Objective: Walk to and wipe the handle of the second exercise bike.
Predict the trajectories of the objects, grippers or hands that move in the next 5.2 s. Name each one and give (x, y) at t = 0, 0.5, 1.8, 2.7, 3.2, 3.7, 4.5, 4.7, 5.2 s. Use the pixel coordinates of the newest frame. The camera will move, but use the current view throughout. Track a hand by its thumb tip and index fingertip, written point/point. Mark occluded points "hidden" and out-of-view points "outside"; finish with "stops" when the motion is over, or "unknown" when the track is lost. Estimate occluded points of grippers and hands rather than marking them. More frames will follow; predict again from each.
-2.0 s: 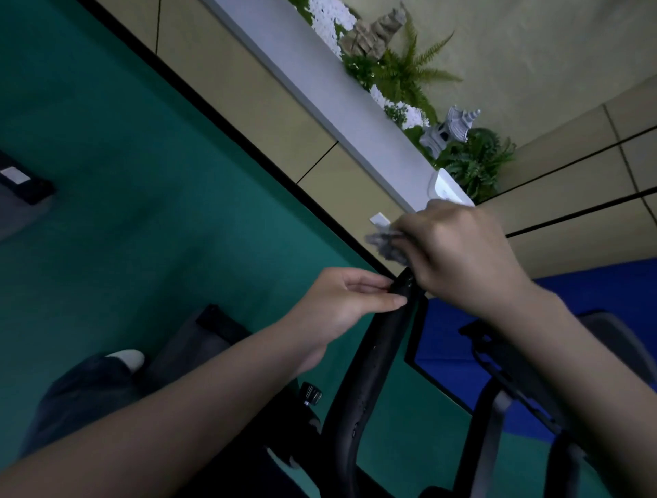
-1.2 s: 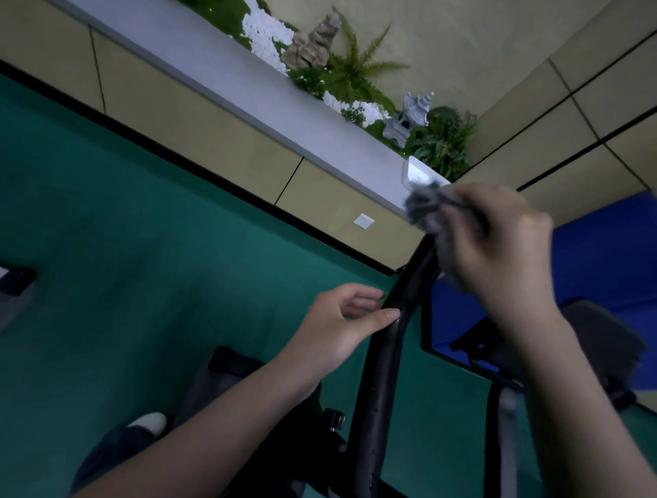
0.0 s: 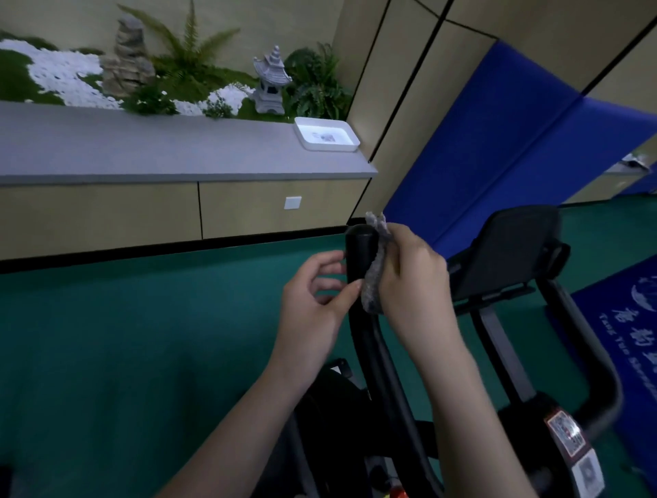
gray cleaning cloth: (375, 263) (379, 281) (397, 349) (413, 388) (421, 377) (406, 383) (420, 427) (429, 441) (449, 473)
left hand: (360, 281)/(352, 254) (362, 283)/(354, 255) (386, 279)/(382, 282) (388, 283)/(379, 282) (390, 297)/(387, 287) (388, 301)/(383, 300) (394, 310)/(374, 313) stops
right hand: (389, 242)/(376, 236) (379, 256)/(370, 234) (382, 325)/(392, 326) (390, 364)/(399, 371) (403, 352)/(413, 358) (399, 362)/(403, 363) (430, 411)/(425, 413) (433, 418)/(432, 421) (461, 471)/(459, 468)

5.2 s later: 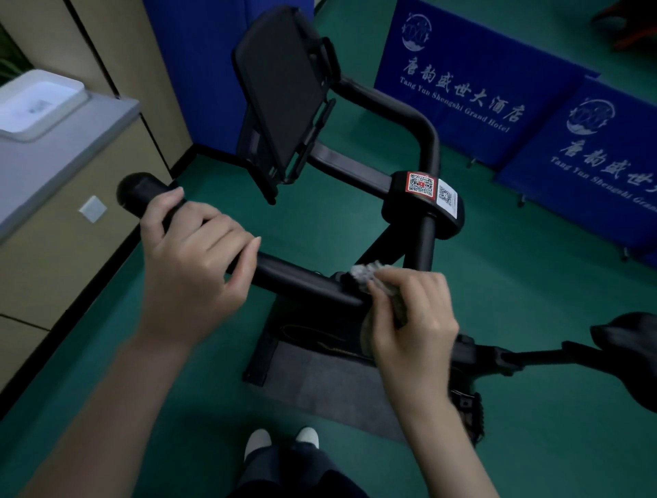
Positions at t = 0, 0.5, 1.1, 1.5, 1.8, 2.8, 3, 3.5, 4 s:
gray cleaning cloth: (378, 287) (374, 287) (312, 265) (341, 276) (368, 287) (255, 322) (244, 321) (274, 326) (288, 334)
left hand: (244, 224)/(234, 242) (243, 224)/(234, 242) (243, 227)/(237, 241) (242, 228)/(237, 242) (243, 227)/(237, 241) (242, 239)/(239, 242) (241, 236)/(238, 239) (240, 237)/(239, 240) (282, 270)/(286, 254)
right hand: (383, 278)/(381, 278) (361, 269)/(365, 274) (279, 243)/(284, 248) (314, 255)/(317, 260) (377, 276)/(376, 271) (275, 303)/(274, 300) (256, 296)/(259, 296) (289, 302)/(297, 292) (298, 308)/(303, 299)

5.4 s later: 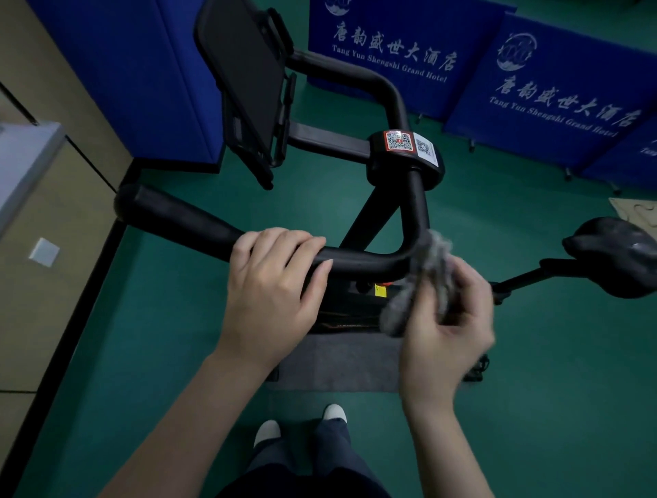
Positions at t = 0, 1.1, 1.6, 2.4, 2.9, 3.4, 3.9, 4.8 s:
gray cleaning cloth: (421, 279) (419, 244) (422, 239) (424, 200) (425, 180) (439, 193) (438, 219) (400, 296)
left hand: (321, 252)/(316, 238) (353, 245)/(347, 244) (350, 236)/(346, 252) (348, 235)/(344, 249) (345, 233)/(339, 252) (342, 237)/(338, 254) (342, 237)/(338, 253) (347, 235)/(340, 251)
right hand: (428, 274)/(436, 256) (424, 236)/(422, 223) (424, 226)/(416, 213) (428, 193)/(424, 176) (430, 177)/(429, 164) (439, 200)/(446, 182) (434, 220)/(445, 209) (398, 281)/(396, 274)

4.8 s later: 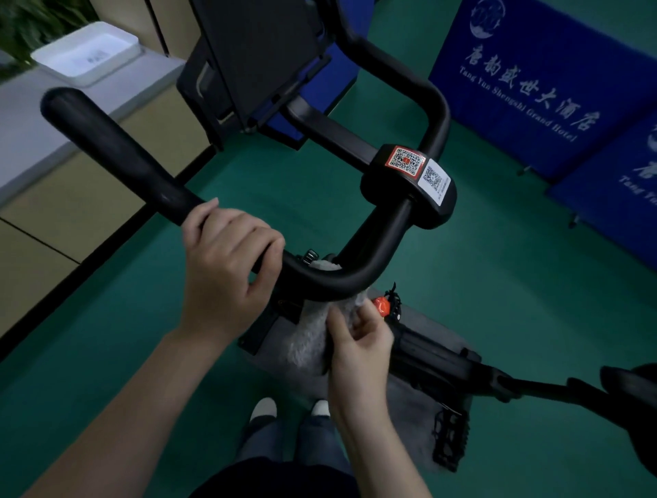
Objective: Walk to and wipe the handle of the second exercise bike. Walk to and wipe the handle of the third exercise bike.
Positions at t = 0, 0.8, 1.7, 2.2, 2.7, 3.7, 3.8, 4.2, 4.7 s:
gray cleaning cloth: (321, 320) (296, 336) (373, 238) (360, 209) (327, 244) (344, 251) (346, 250) (351, 263) (177, 449)
left hand: (272, 226)/(274, 243) (273, 227)/(273, 242) (275, 230)/(274, 244) (277, 230)/(274, 242) (254, 218)/(254, 228) (258, 220)/(261, 226) (262, 220)/(265, 226) (251, 262)/(244, 247) outside/(74, 488)
right hand: (329, 304)/(327, 295) (307, 311)/(302, 307) (383, 238)/(368, 213) (369, 197)/(351, 193) (340, 236)/(323, 228) (342, 236)/(331, 221) (343, 233)/(333, 220) (343, 244)/(332, 234) (156, 426)/(131, 441)

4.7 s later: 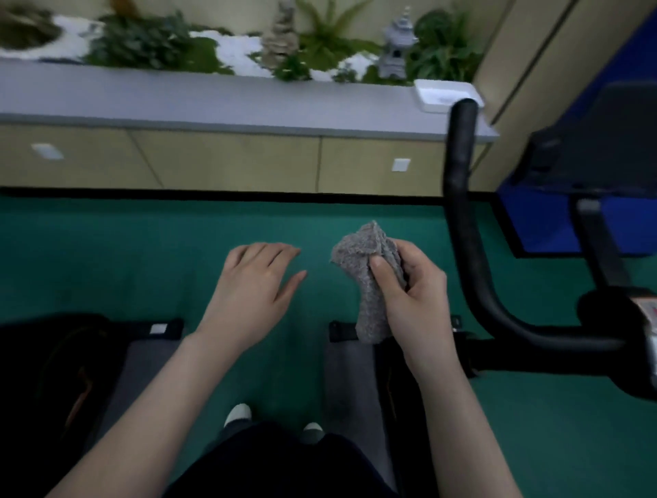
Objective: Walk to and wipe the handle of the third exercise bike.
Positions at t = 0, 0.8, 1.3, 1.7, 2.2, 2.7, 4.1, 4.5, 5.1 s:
gray cleaning cloth: (368, 274) outside outside outside outside outside outside outside outside
left hand: (301, 274)/(293, 253) outside outside outside outside outside outside outside outside
right hand: (373, 255)/(364, 248) outside outside outside outside outside outside outside outside

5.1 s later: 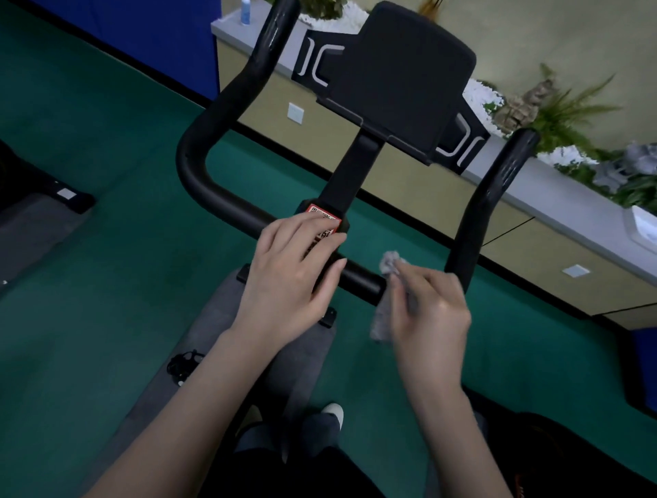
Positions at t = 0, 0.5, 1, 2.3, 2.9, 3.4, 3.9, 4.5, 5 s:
gray cleaning cloth: (389, 293) (410, 302) (357, 272) (369, 329) (320, 317) (337, 321) (354, 332) (398, 344) (458, 311)
left hand: (337, 254)/(336, 233) (350, 264)/(344, 240) (326, 270)/(324, 225) (325, 272)/(325, 226) (323, 271)/(325, 227) (317, 263)/(327, 227) (360, 279)/(362, 254) (379, 287)/(358, 259) (392, 295)/(377, 269)
right hand: (396, 278)/(398, 263) (422, 292)/(426, 275) (350, 237)/(344, 236) (359, 324)/(384, 295) (325, 293)/(329, 283) (339, 303)/(344, 292) (351, 312)/(356, 300) (399, 323)/(403, 313) (458, 313)/(466, 298)

